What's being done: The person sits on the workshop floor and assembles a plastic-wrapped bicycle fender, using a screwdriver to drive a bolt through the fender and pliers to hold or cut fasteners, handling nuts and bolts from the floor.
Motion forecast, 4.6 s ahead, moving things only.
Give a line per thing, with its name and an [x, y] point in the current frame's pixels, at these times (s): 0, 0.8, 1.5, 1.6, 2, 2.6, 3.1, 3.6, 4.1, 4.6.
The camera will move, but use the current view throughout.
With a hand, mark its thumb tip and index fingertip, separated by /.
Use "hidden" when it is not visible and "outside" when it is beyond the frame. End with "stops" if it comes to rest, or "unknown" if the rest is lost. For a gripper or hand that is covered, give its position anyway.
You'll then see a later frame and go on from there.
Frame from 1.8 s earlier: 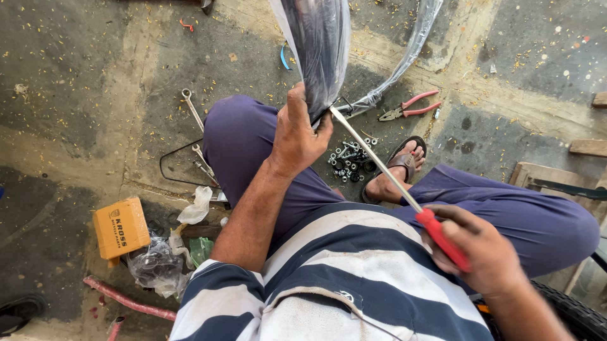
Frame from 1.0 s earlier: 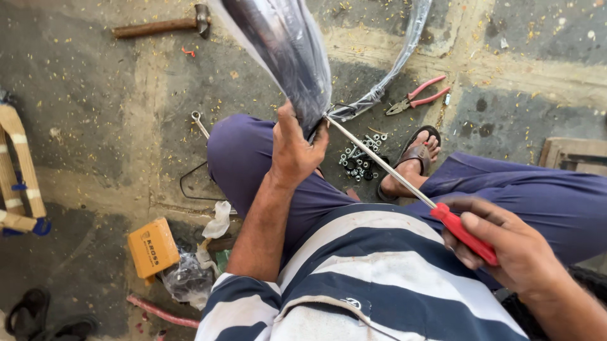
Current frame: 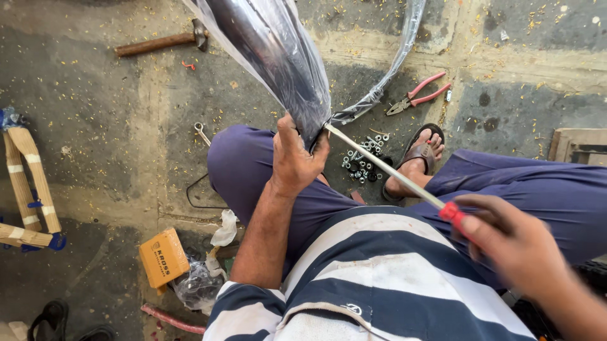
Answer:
plastic-wrapped black fender with wire stay: [280, 63] [284, 65] [293, 61] [292, 60] [300, 58] [393, 49] [463, 43] [407, 90] [400, 114] [401, 116]
long red-handled screwdriver: [417, 189] [420, 193] [418, 194] [418, 190] [440, 152] [413, 165] [384, 179] stops
left hand: [326, 133]/[301, 117] [327, 135]/[303, 117] [325, 133]/[305, 117] [323, 132]/[304, 116] [331, 116]/[306, 83] [378, 109]/[391, 37] [385, 131]/[342, 81] [399, 135]/[442, 76] [403, 168]/[455, 106] [397, 161]/[457, 116]
right hand: [465, 224]/[464, 203] [466, 227]/[467, 204] [456, 228]/[454, 212] [462, 231]/[469, 210] [451, 182]/[459, 162] [437, 93]/[447, 25] [484, 56]/[528, 16] [413, 130]/[451, 78] [409, 153]/[439, 100] [406, 151]/[442, 111]

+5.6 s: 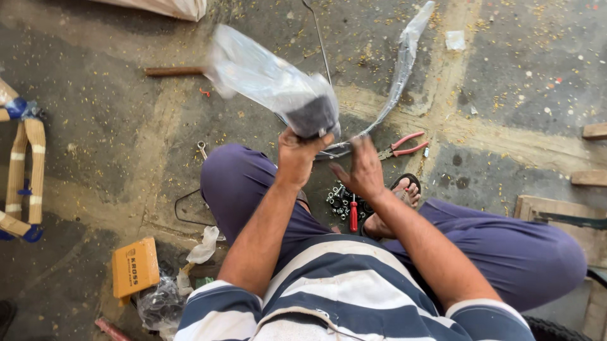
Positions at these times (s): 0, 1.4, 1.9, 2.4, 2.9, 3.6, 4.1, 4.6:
plastic-wrapped black fender with wire stay: [305, 109] [359, 102] [361, 104] [358, 106] [353, 104] stops
long red-handled screwdriver: [354, 204] [414, 203] [414, 203] [406, 208] [403, 208] [403, 209] [409, 205] [405, 205]
left hand: [333, 137]/[326, 122] [369, 131]/[362, 117] [371, 131]/[362, 116] [367, 135]/[360, 121] [364, 134]/[357, 119] stops
right hand: [331, 169]/[349, 138] [438, 253]/[445, 234] [435, 254]/[441, 234] [434, 256]/[443, 238] [424, 259]/[440, 239] [429, 258]/[437, 242] [428, 256]/[437, 236] [426, 255]/[429, 233]

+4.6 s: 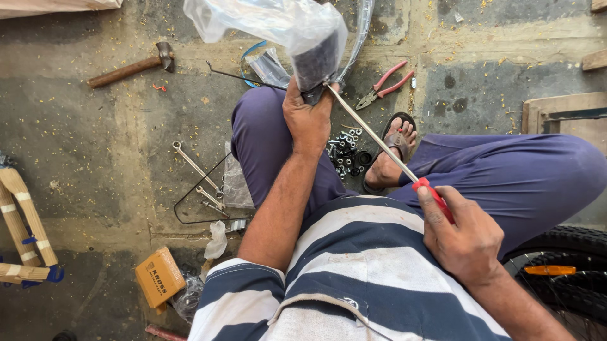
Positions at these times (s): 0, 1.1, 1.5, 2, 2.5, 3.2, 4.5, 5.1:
plastic-wrapped black fender with wire stay: [315, 53] [317, 54] [312, 52] [315, 53] [314, 51] [314, 53] [326, 50] [327, 50]
left hand: [335, 85]/[320, 70] [334, 87]/[320, 71] [332, 85]/[318, 70] [332, 84]/[319, 70] [333, 84]/[321, 72] [329, 88]/[316, 75] [345, 80]/[331, 70] [345, 80]/[332, 75]

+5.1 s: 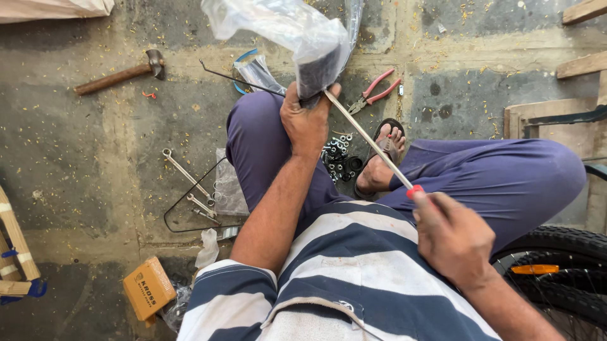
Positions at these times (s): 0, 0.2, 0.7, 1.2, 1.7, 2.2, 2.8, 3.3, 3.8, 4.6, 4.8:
plastic-wrapped black fender with wire stay: [318, 59] [320, 58] [317, 60] [311, 60] [310, 60] [313, 64] [322, 59] [322, 59] [324, 61] [331, 57] [335, 56]
long red-handled screwdriver: [387, 161] [385, 168] [388, 164] [382, 161] [389, 160] [386, 174] [391, 164] [391, 163] [389, 166] [390, 166] [395, 168]
right hand: [419, 213]/[426, 189] [417, 210]/[412, 184] [425, 211]/[429, 184] [411, 212]/[418, 185] [417, 209]/[423, 180] [415, 211]/[415, 189] [421, 209]/[424, 186] [421, 209]/[426, 187] [416, 213]/[418, 190] [416, 212]/[417, 192] [426, 205]/[421, 186]

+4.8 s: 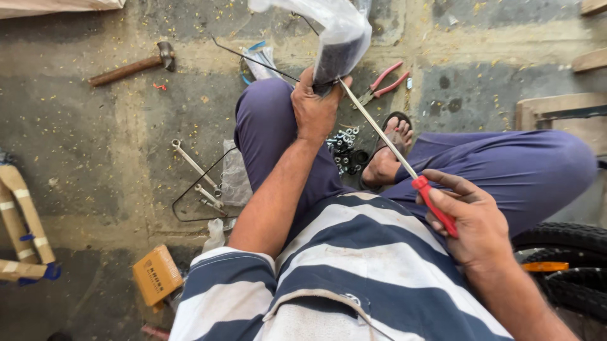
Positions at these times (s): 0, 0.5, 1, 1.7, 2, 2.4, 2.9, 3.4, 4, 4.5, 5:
plastic-wrapped black fender with wire stay: [341, 45] [313, 38] [334, 41] [328, 42] [295, 29] [380, 49] [411, 66] [428, 37] [340, 38] [336, 34] [357, 54]
long red-handled screwdriver: [400, 158] [407, 140] [402, 149] [386, 141] [361, 129] [338, 133] stops
left hand: [347, 81]/[332, 72] [332, 71]/[318, 61] [348, 72]/[334, 66] [338, 73]/[321, 62] [315, 65]/[296, 45] [378, 125]/[370, 65] [368, 128]/[402, 80] [363, 112]/[409, 7] [349, 132]/[332, 92] [333, 66]/[344, 58] [346, 118]/[349, 96]
right hand: [430, 195]/[426, 177] [430, 191]/[437, 163] [429, 194]/[431, 170] [420, 182]/[416, 166] [367, 142]/[375, 122] [367, 109]/[413, 71] [408, 130]/[455, 78] [419, 130]/[462, 79] [459, 63]/[430, 59] [358, 127]/[364, 114] [346, 112]/[351, 95]

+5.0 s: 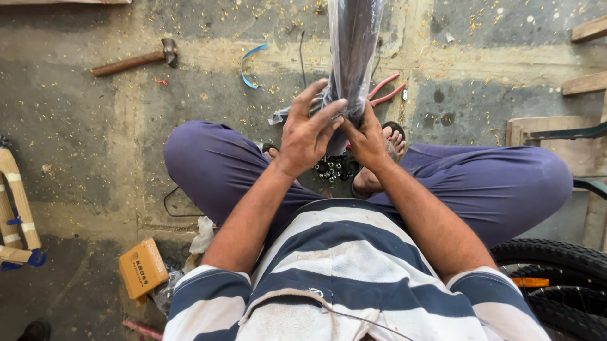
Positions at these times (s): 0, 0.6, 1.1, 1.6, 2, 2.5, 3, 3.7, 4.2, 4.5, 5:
plastic-wrapped black fender with wire stay: [353, 62] [340, 68] [347, 67] [328, 75] [259, 30] [296, 2] [307, 7] [335, 47] [352, 61] [361, 69] [333, 44]
pliers with pink-red handles: [376, 98] [376, 98] [376, 98] [376, 98] [374, 97] [371, 103] [383, 91] [362, 135] [365, 145] [372, 155] [395, 130]
left hand: [338, 122]/[342, 101] [326, 134]/[338, 121] [334, 116]/[332, 104] [330, 128]/[334, 106] [277, 55]/[281, 40] [305, 60]/[292, 24] [311, 59]/[297, 13] [319, 97]/[320, 41] [325, 108]/[335, 52] [329, 118]/[342, 65] [329, 101]/[327, 54]
right hand: [340, 118]/[346, 101] [327, 137]/[335, 114] [329, 132]/[330, 113] [332, 124]/[325, 126] [380, 98]/[387, 86] [373, 102]/[379, 98] [377, 117]/[373, 96] [367, 162]/[357, 143] [373, 170]/[360, 170] [373, 180]/[368, 184] [390, 159]/[396, 133]

